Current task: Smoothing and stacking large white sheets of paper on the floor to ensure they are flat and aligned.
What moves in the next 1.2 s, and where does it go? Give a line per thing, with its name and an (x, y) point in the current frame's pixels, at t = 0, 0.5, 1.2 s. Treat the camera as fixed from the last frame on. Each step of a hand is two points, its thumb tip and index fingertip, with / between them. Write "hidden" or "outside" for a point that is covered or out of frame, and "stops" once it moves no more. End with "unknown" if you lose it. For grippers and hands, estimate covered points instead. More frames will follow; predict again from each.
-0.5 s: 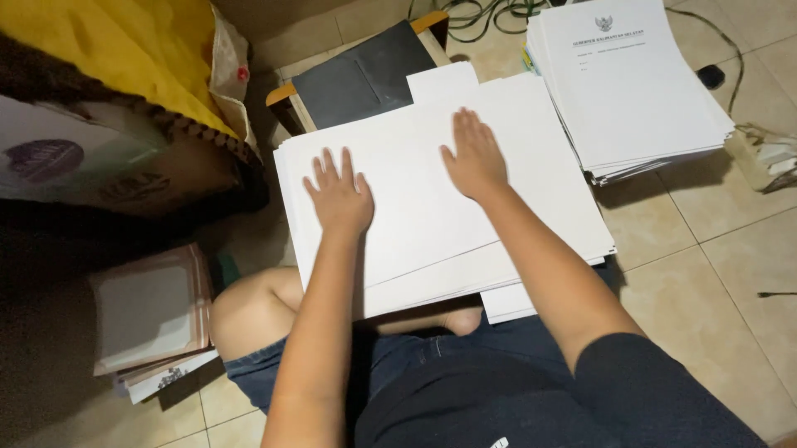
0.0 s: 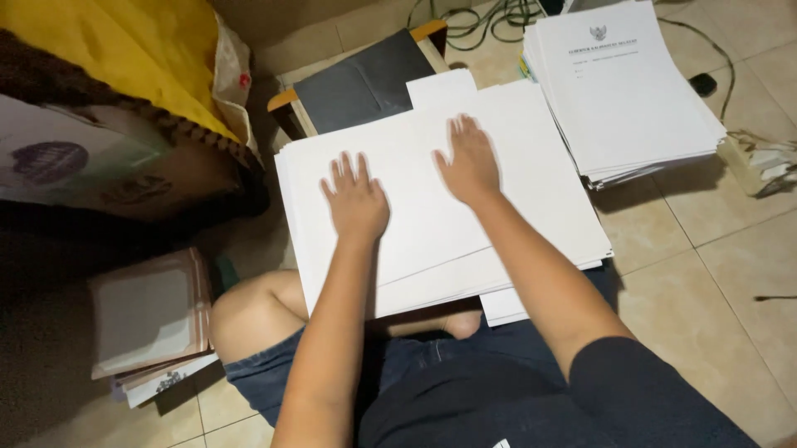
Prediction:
left hand: (375, 181)/(360, 157) (391, 177)/(381, 153) (387, 255)/(369, 223)
right hand: (435, 151)/(453, 122) (416, 149)/(425, 119) (495, 237)/(521, 205)

